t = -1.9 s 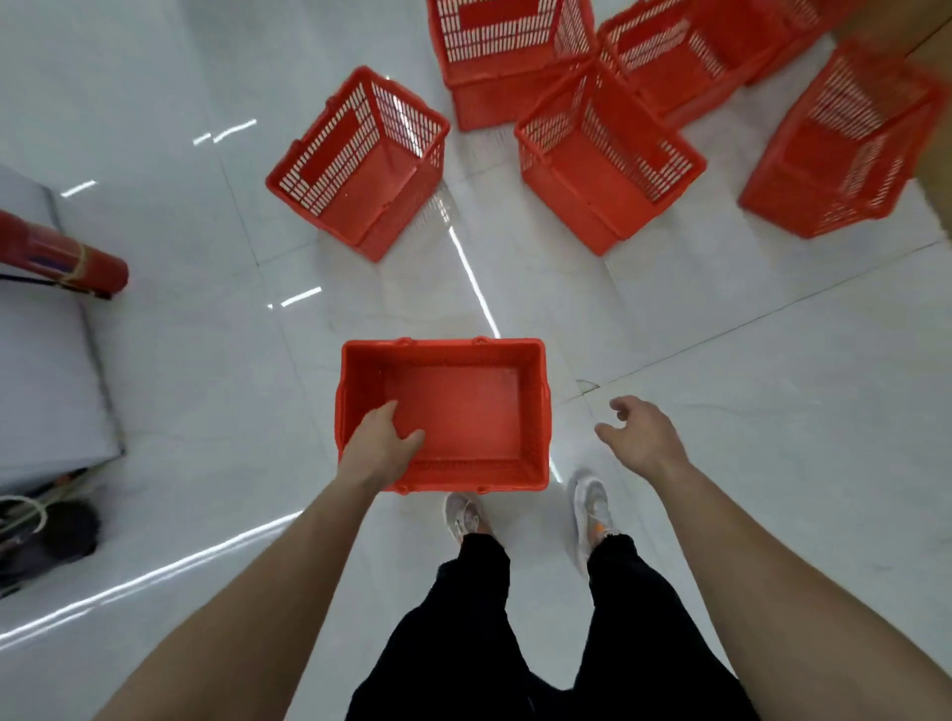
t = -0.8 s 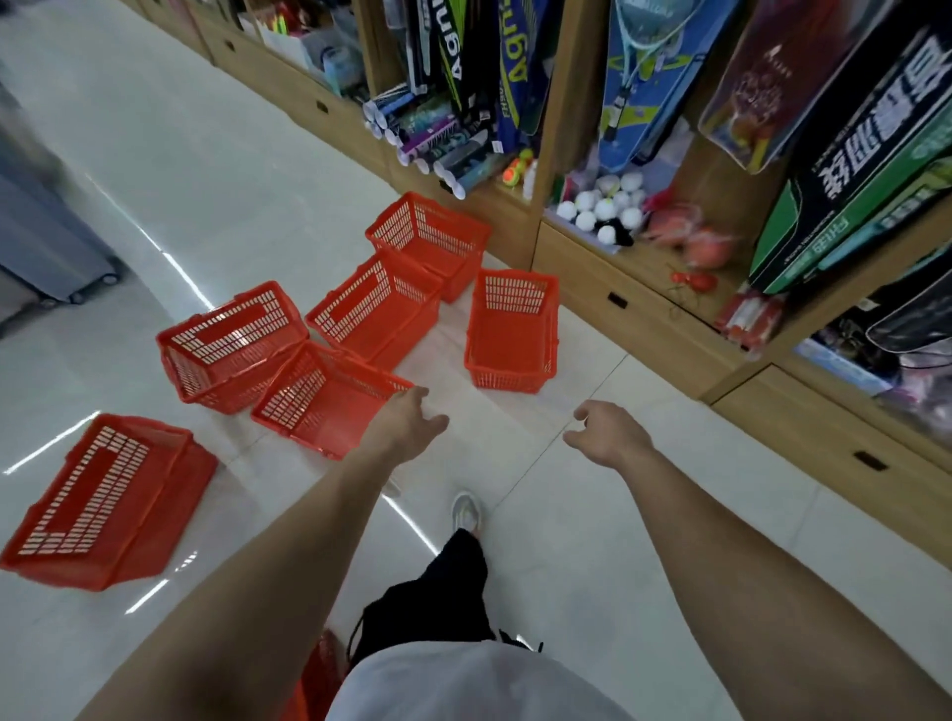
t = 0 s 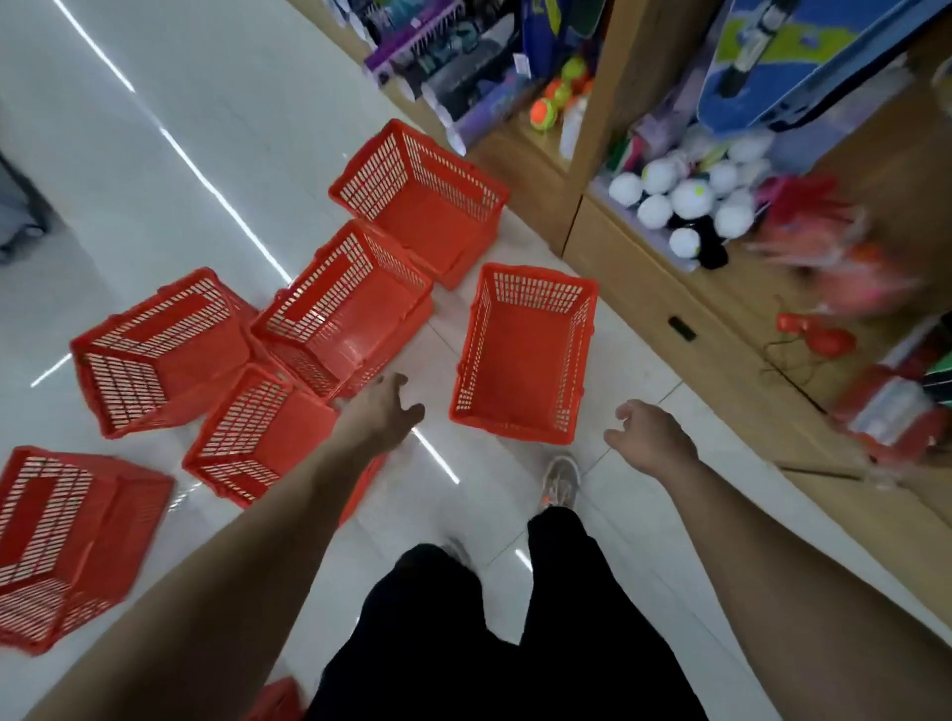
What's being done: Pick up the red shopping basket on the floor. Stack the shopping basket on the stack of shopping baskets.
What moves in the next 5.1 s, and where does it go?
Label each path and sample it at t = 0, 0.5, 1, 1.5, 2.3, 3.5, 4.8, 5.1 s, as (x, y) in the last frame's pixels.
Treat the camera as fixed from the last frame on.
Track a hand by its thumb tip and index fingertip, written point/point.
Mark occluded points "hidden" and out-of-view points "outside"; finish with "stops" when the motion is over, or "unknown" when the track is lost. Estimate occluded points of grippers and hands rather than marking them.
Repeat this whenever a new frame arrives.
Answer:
red shopping basket: (527, 354) (527, 354) (525, 363) (458, 432) outside outside outside outside
left hand: (419, 407)/(400, 381) (473, 355)/(451, 342) (454, 363)/(452, 371) (346, 519)/(351, 530) outside outside outside outside
right hand: (604, 432)/(619, 413) (574, 374)/(592, 369) (586, 367)/(589, 366) (542, 360)/(539, 364) outside outside outside outside

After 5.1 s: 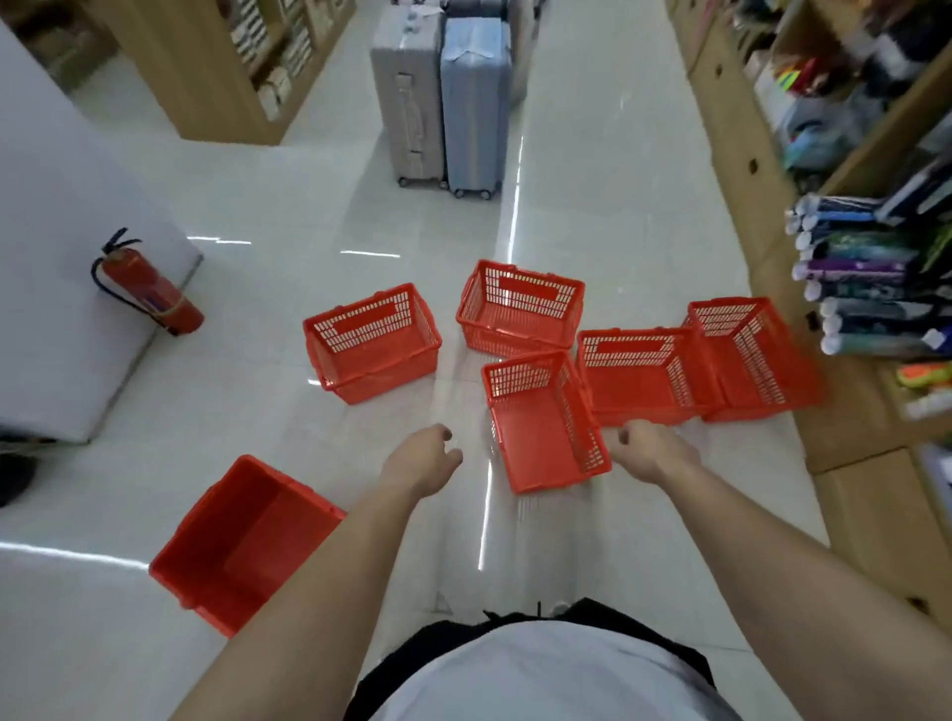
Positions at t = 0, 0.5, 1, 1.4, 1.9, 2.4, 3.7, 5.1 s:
red shopping basket: (544, 421) (544, 421) (544, 421) (547, 417) (539, 444) (534, 425) (263, 531) (250, 549)
left hand: (456, 450)/(444, 433) (544, 372)/(530, 359) (536, 336)/(529, 335) (518, 369)/(512, 353) (492, 396)/(485, 387) (471, 374)/(461, 377) outside (313, 586)/(329, 602)
right hand: (612, 447)/(625, 456) (695, 426)/(701, 435) (614, 430)/(624, 436) (573, 470)/(589, 484) (581, 479)/(598, 482) (618, 432)/(625, 429) (287, 397)/(273, 387) (164, 495)/(148, 503)

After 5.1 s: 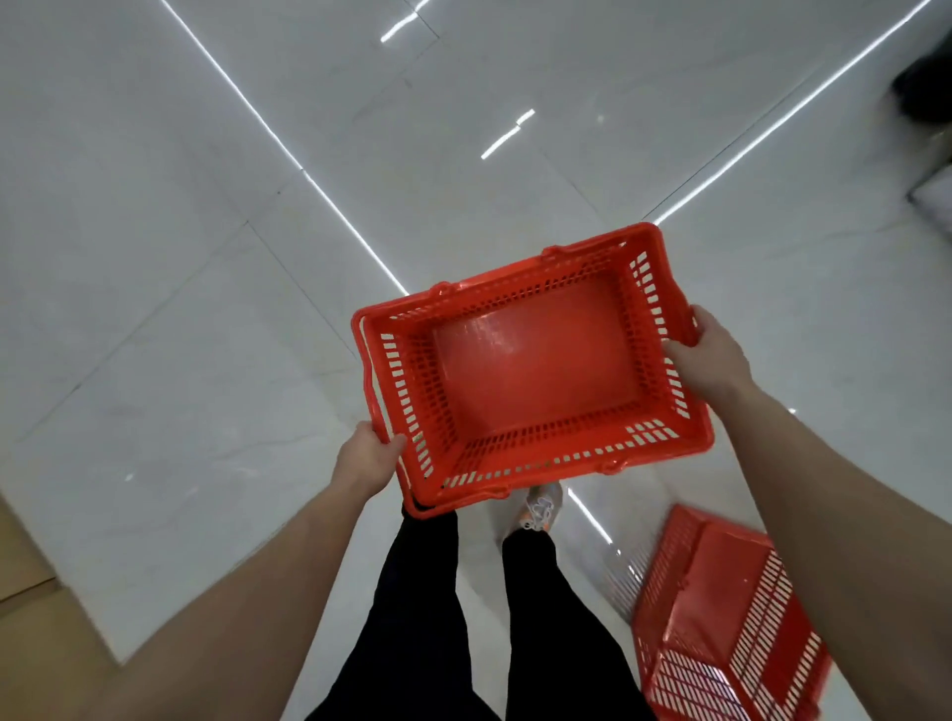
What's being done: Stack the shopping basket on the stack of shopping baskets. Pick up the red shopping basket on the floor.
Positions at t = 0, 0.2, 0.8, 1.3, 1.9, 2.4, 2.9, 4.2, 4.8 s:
red shopping basket: (729, 624) (729, 624) (729, 624) (729, 624) (729, 624) (729, 624) (734, 647) (635, 630) (518, 410)
left hand: (403, 432)/(385, 429) (417, 441)/(379, 423) (720, 553)/(701, 490) outside outside (790, 588)/(817, 560) (779, 564)/(796, 550) (338, 555)/(319, 485) (336, 450)/(317, 421)
right hand: (663, 343)/(677, 310) (675, 385)/(695, 361) outside outside outside outside outside outside (732, 367)/(755, 329)

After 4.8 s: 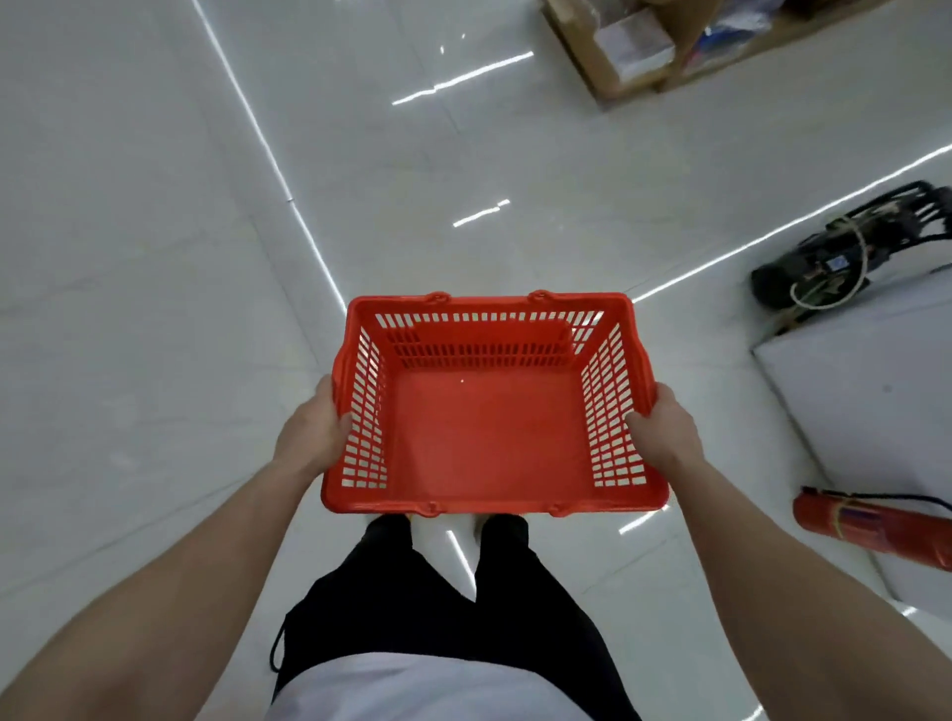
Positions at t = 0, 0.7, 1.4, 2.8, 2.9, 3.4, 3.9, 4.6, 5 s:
red shopping basket: (494, 404) (491, 372) (490, 400) stops
left hand: (355, 405)/(342, 382) (397, 425)/(381, 416) (517, 439)/(513, 405) outside outside outside outside outside outside
right hand: (625, 406)/(641, 390) (607, 399)/(615, 389) (652, 516)/(666, 496) outside outside outside outside outside outside

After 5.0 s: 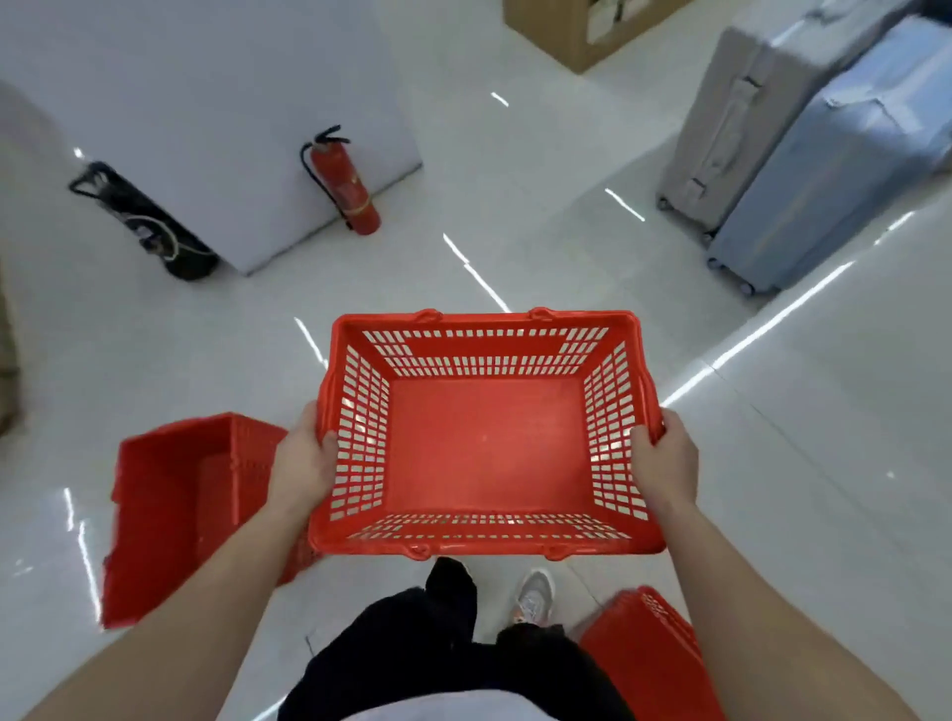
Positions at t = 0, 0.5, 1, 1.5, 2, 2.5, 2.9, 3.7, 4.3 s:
red shopping basket: (488, 434) (231, 541) (111, 578) (116, 531) (153, 503) (144, 508) (157, 506) stops
left hand: (333, 432)/(330, 408) (40, 706)/(32, 689) outside outside (69, 618)/(65, 639) (44, 583)/(53, 599) outside/(1, 500) (222, 570)/(244, 513) outside
right hand: (638, 422)/(637, 415) (296, 423)/(307, 407) (115, 450)/(124, 426) (66, 420)/(75, 411) (105, 416)/(113, 404) (114, 430)/(124, 418) (70, 410)/(81, 391) (348, 651)/(397, 622) outside

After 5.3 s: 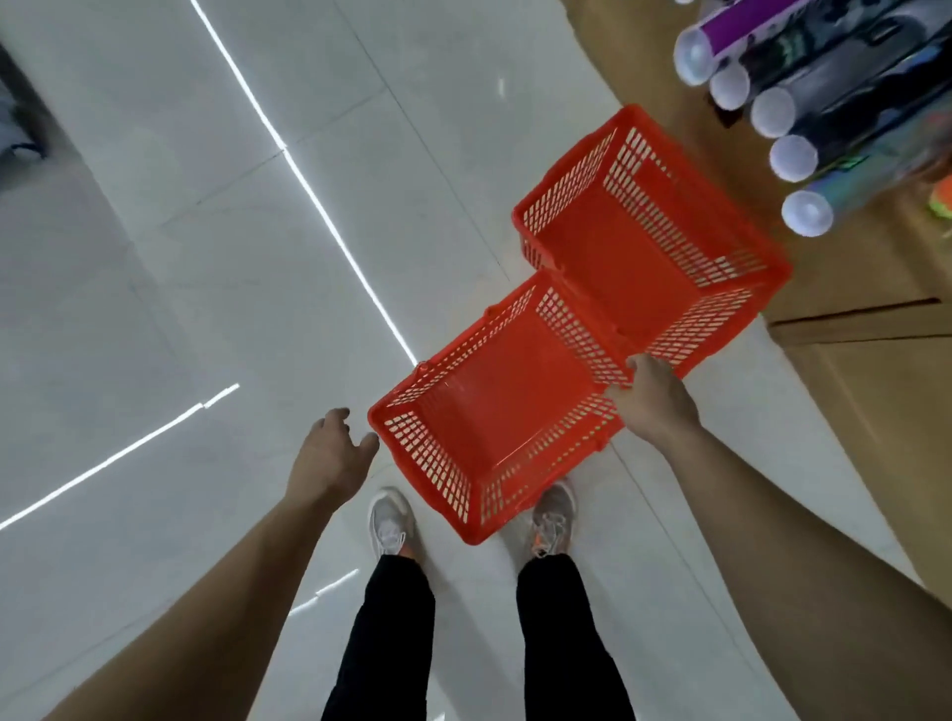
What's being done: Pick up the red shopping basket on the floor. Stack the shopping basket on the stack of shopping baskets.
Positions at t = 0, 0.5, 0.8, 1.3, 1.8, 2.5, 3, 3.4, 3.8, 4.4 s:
red shopping basket: (503, 404) (498, 406) (478, 407) (431, 424) (136, 674) hidden hidden outside outside outside
left hand: (376, 432)/(342, 413) (418, 461)/(391, 451) (383, 423)/(346, 410) (308, 433)/(279, 429) outside unknown
right hand: (608, 384)/(626, 365) (594, 394)/(634, 360) (572, 411)/(602, 390) (551, 385)/(566, 365) (451, 482)/(473, 399) unknown

